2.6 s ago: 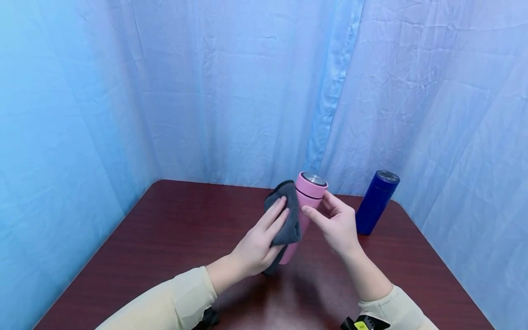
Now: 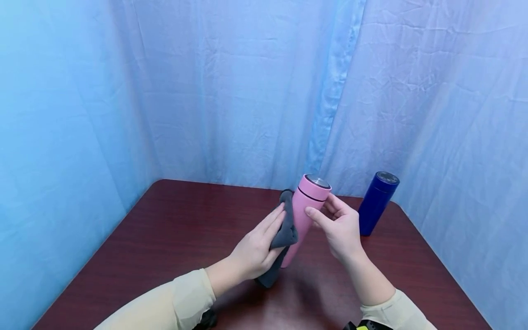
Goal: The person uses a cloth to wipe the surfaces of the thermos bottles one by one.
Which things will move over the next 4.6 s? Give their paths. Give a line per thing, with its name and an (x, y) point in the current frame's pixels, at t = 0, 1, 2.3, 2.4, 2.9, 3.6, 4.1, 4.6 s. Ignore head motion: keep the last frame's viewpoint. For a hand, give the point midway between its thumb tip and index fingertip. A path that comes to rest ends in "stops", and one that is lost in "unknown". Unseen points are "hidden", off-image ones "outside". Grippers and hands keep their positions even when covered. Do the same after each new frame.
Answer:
pink thermos bottle: (300, 220) (298, 222) (288, 228) (288, 226) (288, 228) (293, 226) (292, 226) (297, 216)
gray and pink cloth: (280, 236) (272, 244) (260, 236) (260, 231) (259, 239) (271, 237) (278, 222) (283, 220)
left hand: (286, 227) (281, 213) (280, 209) (279, 204) (283, 215) (282, 208) (283, 196) (290, 210)
right hand: (312, 199) (307, 205) (299, 213) (297, 214) (301, 211) (302, 209) (300, 209) (307, 196)

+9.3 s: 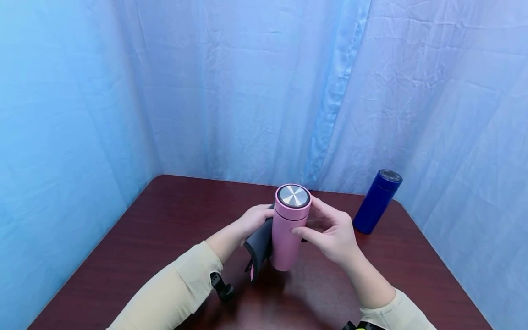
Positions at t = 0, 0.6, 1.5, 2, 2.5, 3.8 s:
pink thermos bottle: (287, 231) (295, 230) (300, 226) (298, 226) (300, 224) (303, 220)
gray and pink cloth: (260, 242) (269, 224) (282, 239) (284, 220) (283, 216) (284, 242)
left hand: (286, 209) (279, 193) (293, 204) (289, 205) (292, 217) (297, 246)
right hand: (300, 213) (304, 210) (311, 205) (309, 200) (313, 196) (320, 192)

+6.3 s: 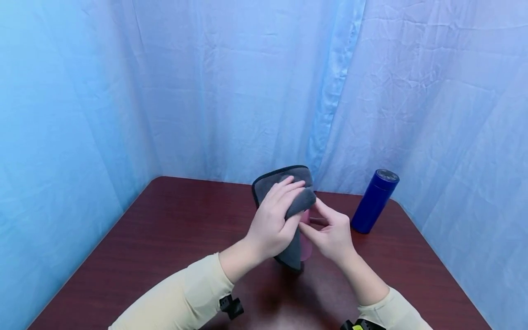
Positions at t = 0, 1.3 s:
pink thermos bottle: (302, 225) (303, 207)
right hand: (304, 208) (319, 191)

